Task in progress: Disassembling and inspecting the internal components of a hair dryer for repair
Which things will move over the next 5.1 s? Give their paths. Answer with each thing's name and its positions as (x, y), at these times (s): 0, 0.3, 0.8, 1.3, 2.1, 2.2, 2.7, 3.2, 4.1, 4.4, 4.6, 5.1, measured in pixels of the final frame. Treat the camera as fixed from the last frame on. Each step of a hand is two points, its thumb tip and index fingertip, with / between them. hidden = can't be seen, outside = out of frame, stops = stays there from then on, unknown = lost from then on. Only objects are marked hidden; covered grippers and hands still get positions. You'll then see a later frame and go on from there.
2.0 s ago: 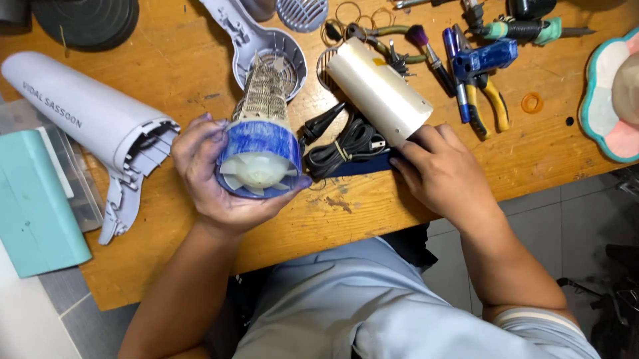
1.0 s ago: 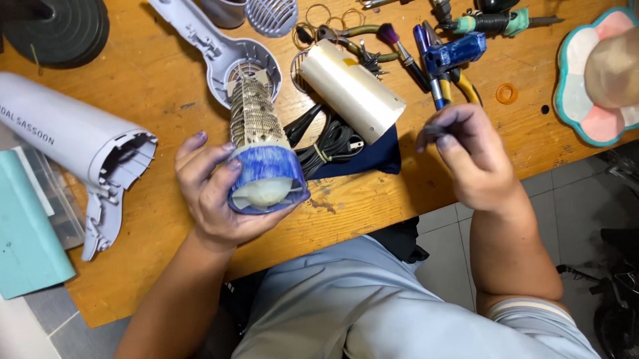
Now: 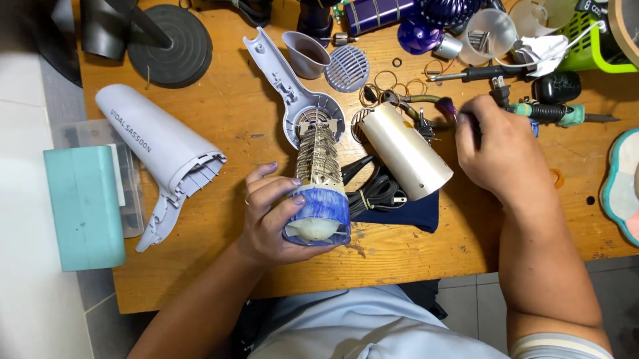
hair dryer heating element with blue fan housing: (318, 185) (321, 187) (324, 191) (325, 196) (320, 198) (323, 195) (324, 191) (322, 195) (324, 216) (320, 228) (320, 224) (321, 217)
beige insulating tube: (405, 151) (405, 151) (398, 149) (403, 116) (208, 96) stops
dark pen-shaped precision screwdriver: (473, 128) (451, 138) hidden hidden hidden hidden hidden hidden (444, 159) (297, 211) (294, 211) (320, 181)
left hand: (344, 244)/(300, 203) (343, 249)/(298, 206) (349, 249)/(305, 207) (353, 253)/(316, 206) (350, 252)/(313, 208) (353, 248)/(311, 207) (347, 240)/(304, 199) (349, 242)/(306, 198) (352, 257)/(323, 209) (348, 259)/(322, 208) (346, 256)/(319, 206) (349, 255)/(319, 202)
right hand: (461, 122)/(466, 120) (443, 137)/(443, 127) (392, 161)/(417, 117) (385, 129)/(411, 36) (287, 96)/(300, 60) (385, 85)/(379, 72) (421, 125)/(420, 113) (408, 117)/(429, 116) (408, 138)/(412, 137) (329, 178)/(325, 168) (320, 181)/(314, 173) (361, 152)/(353, 141)

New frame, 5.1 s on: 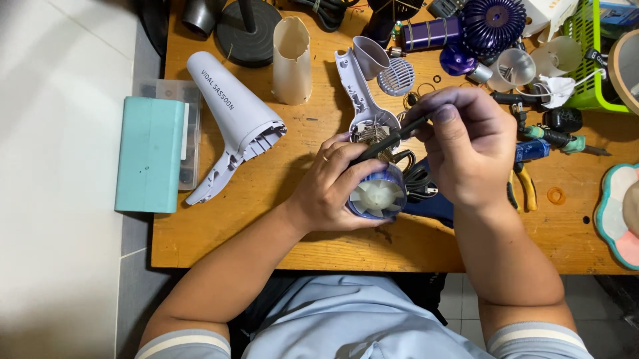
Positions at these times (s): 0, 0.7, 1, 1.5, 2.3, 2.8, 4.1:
hair dryer heating element with blue fan housing: (376, 179) (368, 166) stops
dark pen-shaped precision screwdriver: (397, 136) (459, 215) (487, 229) (445, 237) (458, 217) (494, 221) (453, 221)
left hand: (393, 219)/(381, 163) (394, 202)/(361, 148) (394, 201)/(356, 150) (392, 198)/(362, 158) (394, 197)/(369, 161) (396, 197)/(359, 154) (397, 195)/(365, 157)
right hand: (443, 109)/(432, 105) (470, 201)/(455, 195) (445, 221)/(433, 203) (408, 207)/(413, 197) (420, 195)/(416, 191) (460, 202)/(448, 196) (422, 197)/(417, 192)

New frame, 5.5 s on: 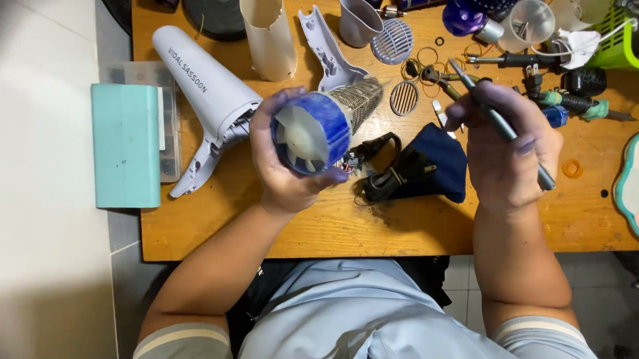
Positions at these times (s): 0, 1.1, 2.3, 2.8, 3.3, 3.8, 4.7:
hair dryer heating element with blue fan housing: (324, 125) (354, 142) (345, 169) (347, 159) (345, 162) (349, 158) (355, 168)
dark pen-shaped precision screwdriver: (501, 124) (476, 120) (399, 139) (392, 136) (388, 141) (391, 134) (396, 139)
left hand: (341, 179)/(280, 98) (288, 88)/(340, 90) (297, 108)/(324, 109) (299, 88)/(357, 95) (312, 99)/(354, 104) (322, 100)/(358, 103) (322, 104)/(362, 106)
right hand: (516, 141)/(494, 93) (478, 122)/(488, 111) (393, 150)/(405, 136) (382, 146)/(391, 132) (375, 147)/(385, 134) (378, 139)/(381, 123) (383, 143)/(387, 133)

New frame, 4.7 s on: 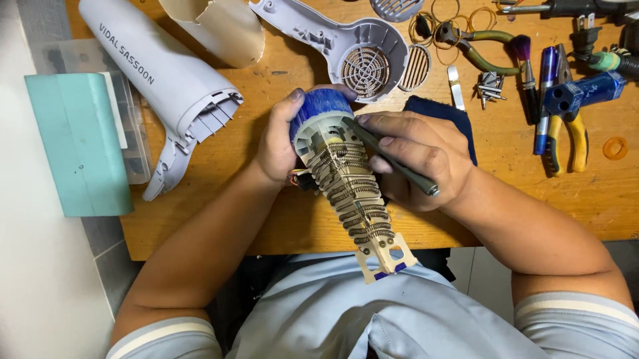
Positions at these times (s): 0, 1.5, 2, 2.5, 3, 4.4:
hair dryer heating element with blue fan housing: (345, 175) (345, 164) (339, 165) (357, 156) (364, 156) (401, 130)
dark pen-shaped precision screwdriver: (391, 157) (393, 139) (398, 143) (537, 107) (575, 116) (584, 107)
left hand: (301, 99)/(355, 93) (293, 86)/(347, 89) (291, 85)/(348, 87) (287, 112)/(329, 75) (412, 199)/(369, 97) (432, 170)/(389, 63)
right hand: (373, 165)/(381, 146) (379, 147)/(393, 128) (390, 152)/(401, 137) (550, 110)/(532, 90) (591, 112)/(569, 94) (589, 111)/(558, 80)

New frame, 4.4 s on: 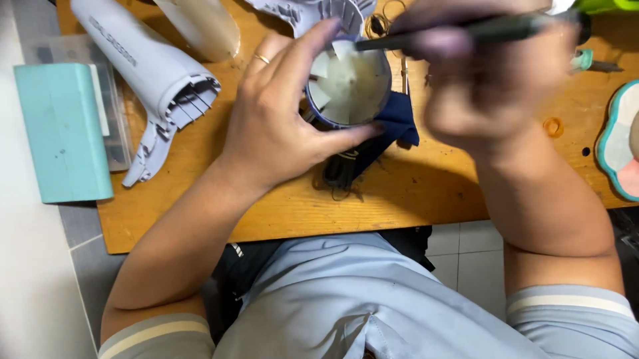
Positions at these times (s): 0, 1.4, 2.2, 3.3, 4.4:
hair dryer heating element with blue fan housing: (347, 84) (330, 89) (286, 71) (339, 53) (202, 183)
dark pen-shaped precision screwdriver: (469, 33) (516, 81) (478, 66) (478, 57) (246, 111)
left hand: (379, 123)/(329, 20) (362, 143)/(310, 52) (179, 5)/outside (377, 105)/(321, 12) (134, 149)/(195, 113)
right hand: (467, 28)/(454, 20) (520, 83)/(470, 98) (487, 57)/(456, 74) (480, 47)/(455, 66) (249, 115)/(227, 90)

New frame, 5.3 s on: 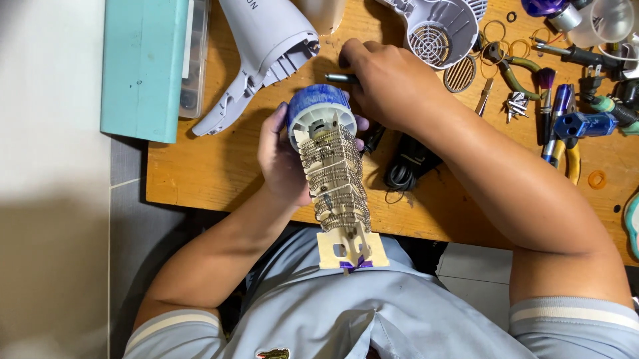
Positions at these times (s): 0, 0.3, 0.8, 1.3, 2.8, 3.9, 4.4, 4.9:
hair dryer heating element with blue fan housing: (333, 170) (347, 160) (389, 123) (357, 109) (390, 107) (375, 117) (391, 122) (386, 142)
dark pen-shaped precision screwdriver: (345, 79) (446, 104) (569, 109) (549, 103) (538, 94) (557, 87) (442, 83) (444, 102)
left hand: (282, 105)/(347, 107) (303, 92)/(366, 103) (398, 44)/(436, 81) (380, 35)/(411, 84) (390, 32)/(424, 73) (381, 39)/(418, 73) (381, 47)/(420, 78) (384, 59)/(429, 84)
right hand: (355, 83)/(355, 60) (439, 111)/(434, 94) (554, 111)/(557, 97) (547, 106)/(544, 94) (527, 100)/(538, 89) (534, 85)/(536, 73) (429, 96)/(425, 101) (432, 92)/(416, 106)

